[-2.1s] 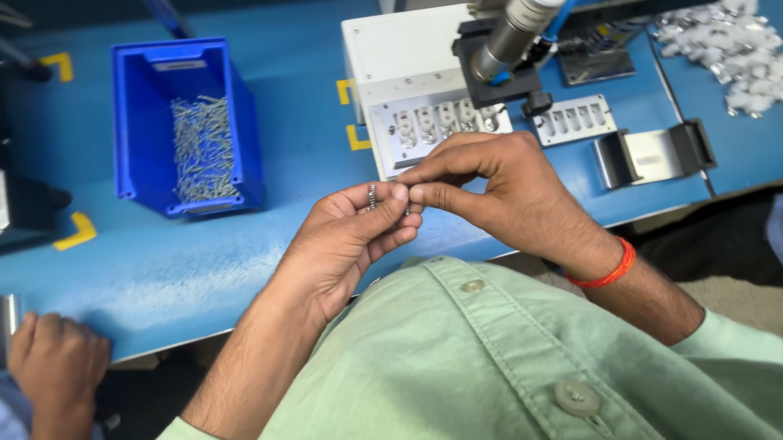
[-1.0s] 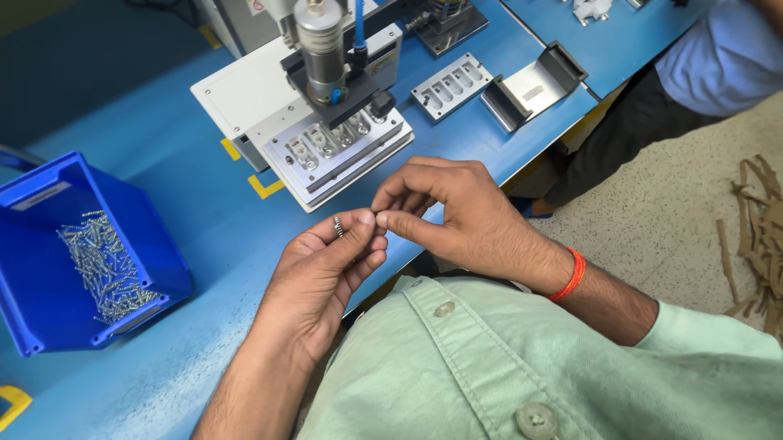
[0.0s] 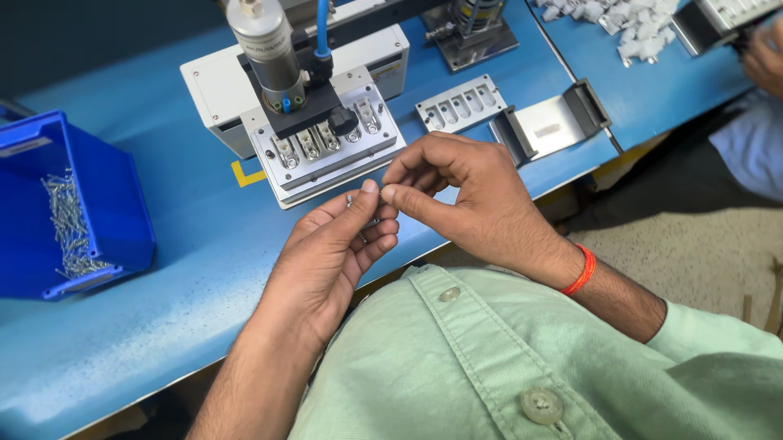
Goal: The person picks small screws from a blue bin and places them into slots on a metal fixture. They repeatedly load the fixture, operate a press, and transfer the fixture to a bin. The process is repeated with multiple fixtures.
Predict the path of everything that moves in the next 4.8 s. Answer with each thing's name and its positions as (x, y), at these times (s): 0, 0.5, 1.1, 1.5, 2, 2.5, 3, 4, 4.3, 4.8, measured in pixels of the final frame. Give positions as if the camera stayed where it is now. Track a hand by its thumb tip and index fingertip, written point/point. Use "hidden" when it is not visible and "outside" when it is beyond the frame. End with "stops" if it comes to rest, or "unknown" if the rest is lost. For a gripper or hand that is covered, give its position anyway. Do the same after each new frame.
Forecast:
empty slotted metal plate: hidden hidden hidden hidden hidden (81, 401) (81, 401) (254, 309) (262, 305) (257, 309)
bunch of small screws: (360, 210) (357, 232) (379, 261) (372, 255) (388, 228) (391, 196) (376, 215) outside outside outside
left hand: (367, 185)/(388, 200) (356, 201)/(378, 213) (355, 239)/(382, 230) (349, 230)/(379, 221) (374, 197)/(397, 196) (380, 189)/(399, 210) (370, 213)/(388, 225) outside outside outside
right hand: (390, 196)/(394, 185) (383, 211)/(382, 198) (387, 234)/(384, 221) (393, 223)/(389, 212) (414, 198)/(410, 188) (413, 190)/(412, 180) (391, 212)/(387, 201) (323, 317)/(305, 273) (319, 308)/(314, 268) (316, 304)/(311, 277)

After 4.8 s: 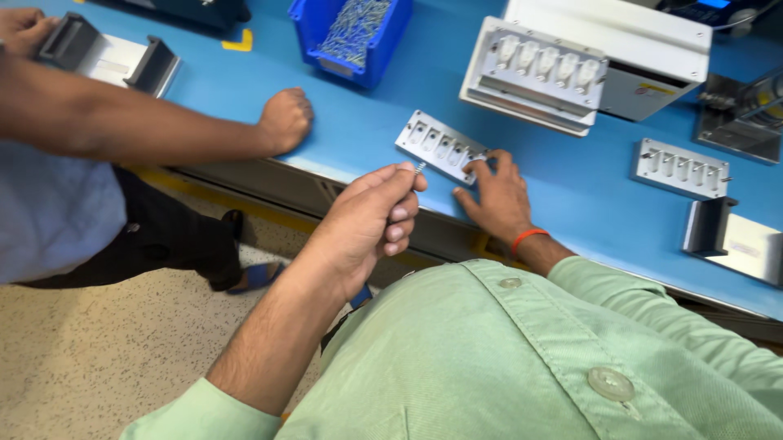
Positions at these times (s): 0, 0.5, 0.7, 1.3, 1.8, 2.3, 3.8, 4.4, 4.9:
empty slotted metal plate: (443, 148) (532, 158) (570, 136) (727, 129) stops
bunch of small screws: (418, 169) (491, 128) (513, 126) (600, 78) (632, 57) (536, 90) (564, 89) (565, 101) (569, 101)
left hand: (409, 167)/(421, 189) (483, 127)/(493, 149) (506, 121)/(517, 141) (594, 73)/(594, 105) (632, 44)/(627, 88) (550, 69)/(569, 83) (574, 75)/(575, 87) (579, 90)/(577, 101) (586, 87)/(580, 100)
right hand: (458, 193)/(469, 171) (546, 190)/(558, 177) (591, 163)/(599, 150) (663, 130)/(658, 115) (662, 57)/(651, 45) (628, 45)/(633, 37) (594, 73)/(588, 62) outside (640, 190)/(630, 194)

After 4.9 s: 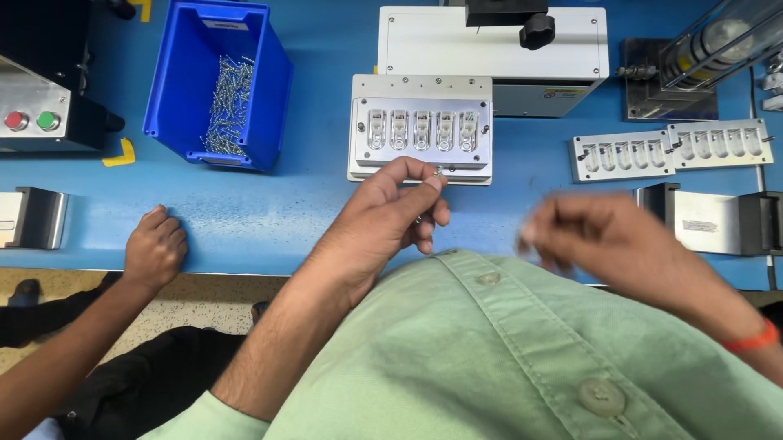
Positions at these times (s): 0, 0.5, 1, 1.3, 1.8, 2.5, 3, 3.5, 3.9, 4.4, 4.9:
bunch of small screws: (428, 198) (424, 199) (427, 170) (418, 168) (406, 175) (412, 158) (405, 163) (403, 167) (397, 172) (394, 184) (389, 169)
left hand: (439, 183)/(441, 190) (437, 185)/(440, 189) (426, 164)/(436, 165) (425, 148)/(437, 150) (412, 151)/(426, 153) (414, 163)/(425, 182) (409, 167)/(423, 180) (411, 176)/(422, 183) (399, 175)/(413, 182) (390, 177)/(408, 189) (392, 173)/(396, 176)
right hand: (544, 243)/(539, 243) (444, 178)/(439, 162) (456, 172)/(451, 159) (467, 152)/(451, 154) (443, 149)/(433, 152) (419, 156)/(418, 144) (411, 160)/(415, 148) (415, 165)/(418, 160) (408, 176)/(408, 162) (407, 189)/(405, 173) (429, 166)/(415, 174)

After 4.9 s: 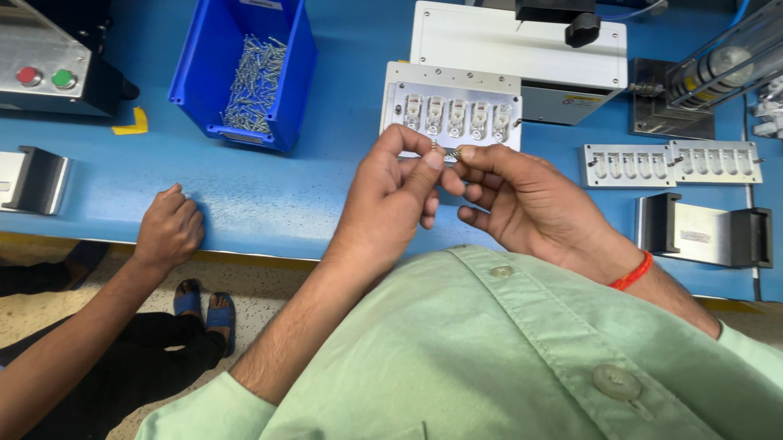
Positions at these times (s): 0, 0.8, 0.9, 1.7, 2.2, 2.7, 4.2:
bunch of small screws: (436, 152) (416, 142) (426, 153) (432, 161) (464, 159) (402, 184) (417, 149)
small metal screw: (454, 153) (505, 100) (497, 102) (486, 113) hidden hidden hidden
left hand: (439, 155)/(439, 159) (421, 140)/(440, 138) (427, 149)/(450, 144) (442, 159)/(451, 164) (463, 166)/(468, 164) (411, 144)/(418, 143) (409, 142)/(416, 144)
right hand: (478, 151)/(462, 158) (517, 98)/(521, 88) (509, 102)/(511, 94) (494, 117)/(495, 102) (478, 154)/(470, 142) (478, 98)/(480, 91) (453, 117)/(453, 89)

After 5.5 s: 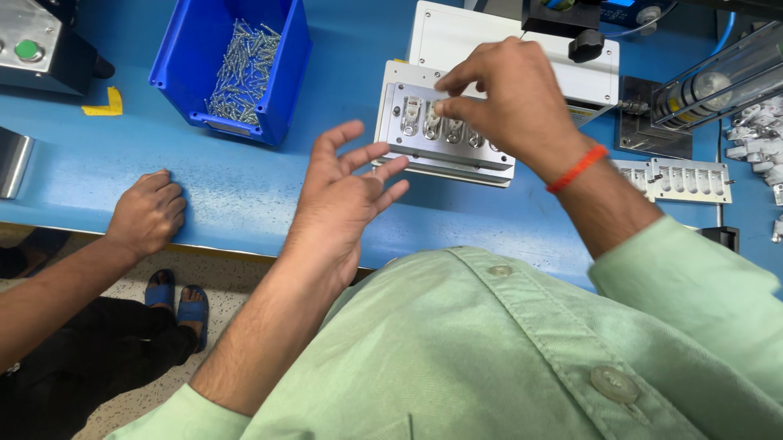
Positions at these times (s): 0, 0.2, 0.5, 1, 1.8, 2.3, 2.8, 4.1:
metal fixture with white inserts: (450, 127) (450, 127) (450, 127) (450, 127) (439, 117) (253, 36) hidden hidden
bunch of small screws: (377, 172) (393, 167) (411, 157) hidden hidden hidden hidden hidden
left hand: (375, 184)/(356, 126) (391, 169)/(369, 90) (415, 156)/(397, 62) (370, 179)/(330, 127) (270, 288)/(266, 275) (261, 381)/(263, 370) (262, 385)/(263, 377) (268, 119)/(263, 78)
right hand: (431, 110)/(432, 87) (416, 151)/(411, 128) (424, 154)/(425, 141) (430, 96)/(434, 91) (439, 159)/(435, 75) (258, 65)/(284, 32) unknown

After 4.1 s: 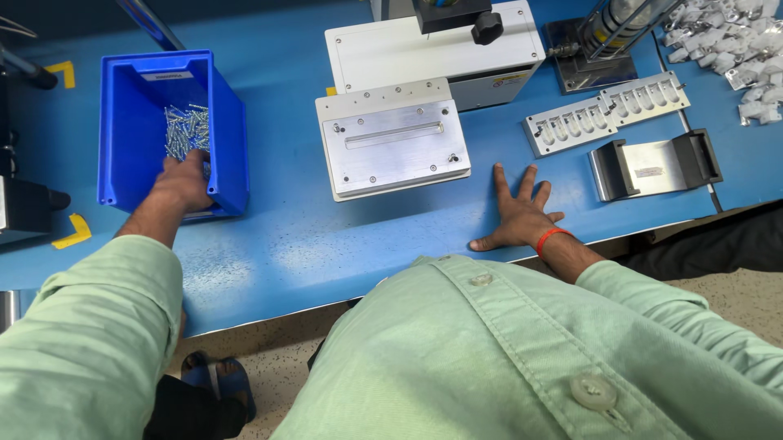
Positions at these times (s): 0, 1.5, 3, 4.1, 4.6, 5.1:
metal fixture with white inserts: hidden hidden (660, 142) (392, 145) (405, 143) (405, 143)
left hand: (221, 196)/(202, 158) (183, 140)/(192, 131) (302, 394)/(314, 384) (305, 405)/(319, 397) (317, 413)/(329, 409) (313, 428)/(314, 432)
right hand: (472, 253)/(498, 168) (468, 252)/(494, 169) (671, 185)/(652, 110) (399, 206)/(375, 115) (526, 0)/outside outside

